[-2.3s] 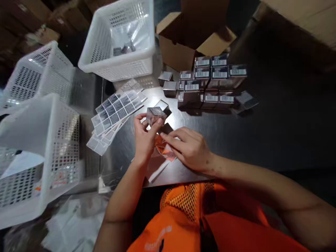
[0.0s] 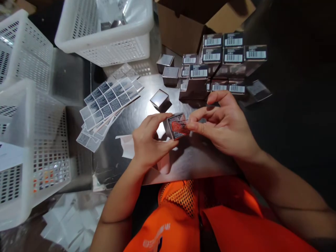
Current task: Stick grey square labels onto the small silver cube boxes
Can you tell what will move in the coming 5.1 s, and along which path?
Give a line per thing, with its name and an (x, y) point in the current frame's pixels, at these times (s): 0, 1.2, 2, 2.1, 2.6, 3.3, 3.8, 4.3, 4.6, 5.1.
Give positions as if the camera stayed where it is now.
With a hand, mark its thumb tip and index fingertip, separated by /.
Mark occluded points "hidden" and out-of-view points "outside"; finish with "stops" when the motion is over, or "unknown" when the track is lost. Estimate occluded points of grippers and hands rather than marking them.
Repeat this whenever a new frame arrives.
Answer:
small silver cube box: (175, 127) (178, 127) (179, 129) (179, 129) (179, 129) (177, 131) (281, 118) outside outside outside
grey square label: (179, 126) (183, 128) (180, 130) (180, 130) (180, 130) (178, 133) hidden hidden hidden hidden
left hand: (175, 135)/(172, 117) (173, 135)/(174, 118) (178, 135)/(174, 118) (178, 135)/(174, 118) (177, 135)/(174, 119) (177, 139)/(175, 122) (185, 141)/(180, 115) (188, 143)/(181, 122) (190, 144)/(183, 124) (187, 146)/(189, 137)
right hand: (187, 124)/(209, 104) (188, 125)/(208, 103) (185, 124)/(200, 106) (184, 124)/(201, 106) (185, 124)/(202, 106) (177, 149)/(173, 113) (271, 124)/(265, 101) (301, 129)/outside (309, 133)/outside outside

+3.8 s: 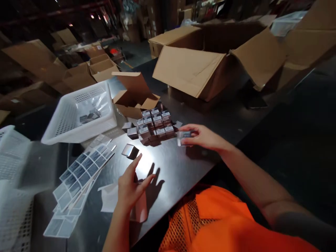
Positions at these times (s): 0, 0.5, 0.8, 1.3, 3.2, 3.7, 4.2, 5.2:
small silver cube box: (184, 138) (203, 136) (204, 138) (228, 116) hidden hidden hidden hidden
small open cardboard box: (134, 99) (134, 99) (134, 99) (134, 99) (141, 67) (190, 94) (223, 113) (234, 111)
nearly empty white label sheet: (122, 201) (122, 201) (122, 201) (122, 201) (122, 201) hidden hidden (130, 183)
left hand: (151, 173)/(140, 156) (153, 173)/(145, 160) (154, 173)/(146, 161) (154, 176)/(154, 168) (155, 168)/(158, 164) unknown
right hand: (179, 143)/(177, 132) (194, 139)/(202, 121) (198, 140)/(201, 123) (224, 120)/(230, 108) (112, 92)/(112, 88) unknown

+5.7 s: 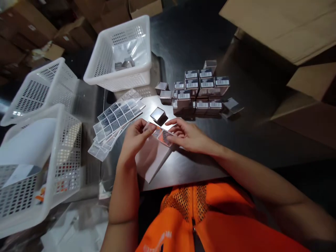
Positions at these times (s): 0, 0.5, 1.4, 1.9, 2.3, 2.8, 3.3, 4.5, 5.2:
small silver cube box: (184, 98) (184, 98) (184, 98) (185, 94) (183, 106) (165, 125) (173, 131) (152, 118) (144, 117)
nearly empty white label sheet: (154, 152) (159, 156) (161, 163) (149, 159) (158, 167) (152, 157) (152, 157) (152, 157) (150, 151)
grey square label: hidden hidden (169, 137) (180, 104) (189, 76) (195, 121) (174, 130) (151, 118) (143, 117)
grey square label: hidden hidden hidden (148, 158) (160, 162) (163, 158) (163, 158) (163, 158) (163, 147)
left hand: (158, 126)/(148, 131) (165, 129)/(159, 134) (163, 125)/(161, 134) (149, 130)/(149, 134) (171, 128)/(167, 127) (169, 131)/(160, 118) (168, 136)/(167, 122) (161, 124)/(144, 116) (152, 120)/(134, 115)
right hand: (168, 139)/(165, 127) (168, 133)/(165, 125) (170, 134)/(169, 135) (192, 102)/(179, 89) (189, 111)/(178, 97) (186, 123)/(191, 118) (175, 125)/(185, 111) (166, 143)/(173, 127) (166, 151)/(161, 153)

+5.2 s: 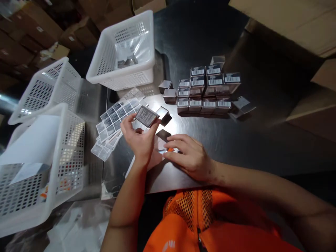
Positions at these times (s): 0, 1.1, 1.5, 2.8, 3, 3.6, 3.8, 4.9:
small silver cube box: (146, 118) (180, 134) (180, 135) outside hidden hidden hidden hidden
nearly empty white label sheet: (153, 154) (156, 167) (156, 167) (156, 167) (156, 167) (154, 161) (154, 156) hidden
grey square label: (167, 150) (185, 134) (185, 134) hidden hidden hidden hidden hidden
left hand: (155, 120)/(136, 115) (181, 143)/(173, 125) (181, 142)/(173, 125) (190, 144)/(189, 133) (176, 131)/(174, 126) (163, 124)/(163, 125) (153, 119)/(158, 122) unknown
right hand: (170, 154)/(165, 156) (186, 130)/(198, 114) (186, 129)/(198, 114) outside unknown

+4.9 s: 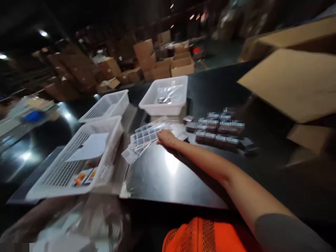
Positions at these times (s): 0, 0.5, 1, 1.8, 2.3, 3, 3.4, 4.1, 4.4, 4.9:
small silver cube box: (237, 127) (237, 127) (237, 127) (237, 127) (237, 127) (236, 129) (243, 128) (200, 151) (202, 156) (202, 157)
sheet of grey square labels: (150, 134) hidden hidden (177, 157) (169, 162) (163, 162) (170, 162) (177, 164) stops
grey square label: hidden hidden hidden (203, 158) (192, 159) hidden hidden (208, 145) (206, 152) (205, 153)
grey square label: hidden hidden hidden (200, 167) (191, 173) (186, 173) (189, 181) (194, 183) stops

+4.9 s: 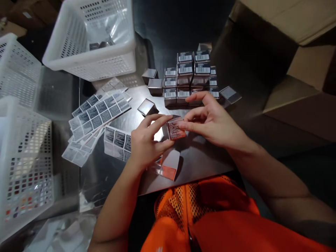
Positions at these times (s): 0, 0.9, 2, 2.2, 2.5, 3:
small silver cube box: (175, 128) (159, 118) (158, 115) (167, 125) (172, 131) (174, 130)
grey square label: (177, 129) (161, 117) (152, 117) hidden hidden hidden
grey square label: (169, 172) (169, 172) (191, 138) (182, 125) (181, 133) (181, 131)
left hand: (174, 135)/(172, 117) (166, 124)/(154, 109) (161, 126)/(148, 109) (174, 137)/(160, 116) (177, 143)/(167, 122) (177, 142)/(167, 122)
right hand: (178, 125)/(187, 103) (174, 129)/(190, 105) (189, 148)/(192, 145) (190, 120)/(191, 102) (189, 127)/(194, 97) (189, 125)/(195, 100)

